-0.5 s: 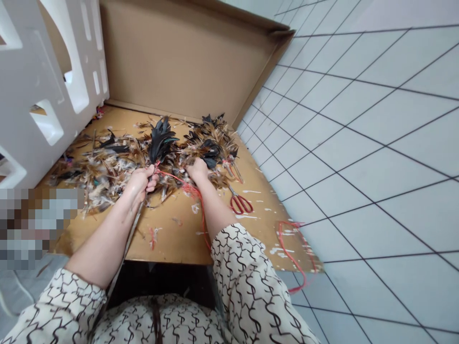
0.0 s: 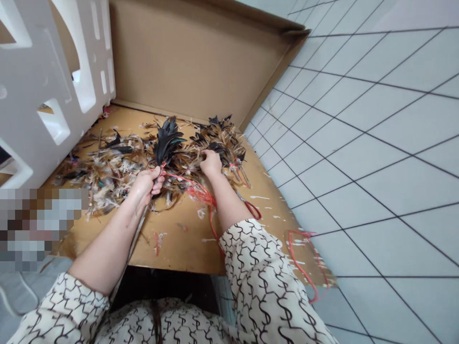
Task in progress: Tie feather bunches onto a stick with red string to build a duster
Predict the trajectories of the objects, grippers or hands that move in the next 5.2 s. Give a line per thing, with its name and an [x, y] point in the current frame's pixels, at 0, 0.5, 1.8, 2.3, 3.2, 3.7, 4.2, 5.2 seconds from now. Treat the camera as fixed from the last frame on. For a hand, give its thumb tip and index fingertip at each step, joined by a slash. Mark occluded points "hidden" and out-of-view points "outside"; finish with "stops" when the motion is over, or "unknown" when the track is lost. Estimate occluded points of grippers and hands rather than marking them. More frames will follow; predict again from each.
stick with black feather head: [161, 170] [161, 171] [158, 170] [159, 170] [162, 170] [169, 175] [169, 175] [177, 176]
black feather bunch: [214, 149] [216, 151] [215, 162] [212, 171] [231, 155] [191, 165] [188, 162] [198, 158]
left hand: [162, 166]/[163, 173] [161, 168]/[163, 173] [159, 166]/[159, 172] [158, 167]/[161, 172] [163, 164]/[164, 172] [172, 170]/[174, 178] [175, 167]/[171, 182] [172, 179]/[172, 178]
right hand: [200, 161]/[196, 154] [213, 159]/[210, 155] [214, 162]/[216, 158] [195, 180]/[198, 189] [210, 161]/[210, 173] [171, 172]/[176, 181] [166, 175]/[173, 179] [178, 176]/[182, 189]

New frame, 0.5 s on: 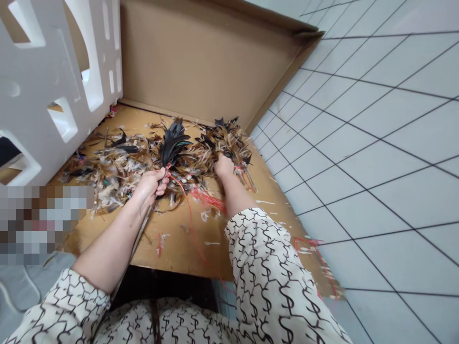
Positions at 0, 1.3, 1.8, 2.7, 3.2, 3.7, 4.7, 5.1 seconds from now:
stick with black feather head: [166, 172] [163, 170] [164, 170] [167, 171] [174, 176] [174, 177] [182, 177] [189, 178]
black feather bunch: [222, 153] [221, 165] [217, 173] [239, 158] [197, 167] [195, 164] [205, 161] [213, 157]
left hand: [166, 168]/[168, 174] [164, 167]/[164, 173] [163, 168]/[166, 173] [168, 165]/[170, 173] [177, 171]/[179, 179] [180, 168]/[176, 183] [177, 180]/[176, 179] [182, 186]/[180, 171]
right hand: [219, 161]/[215, 157] [220, 165]/[222, 160] [199, 182]/[203, 191] [216, 164]/[216, 176] [176, 173]/[181, 182] [171, 176]/[178, 180] [184, 177]/[187, 191] [186, 174]/[193, 187]

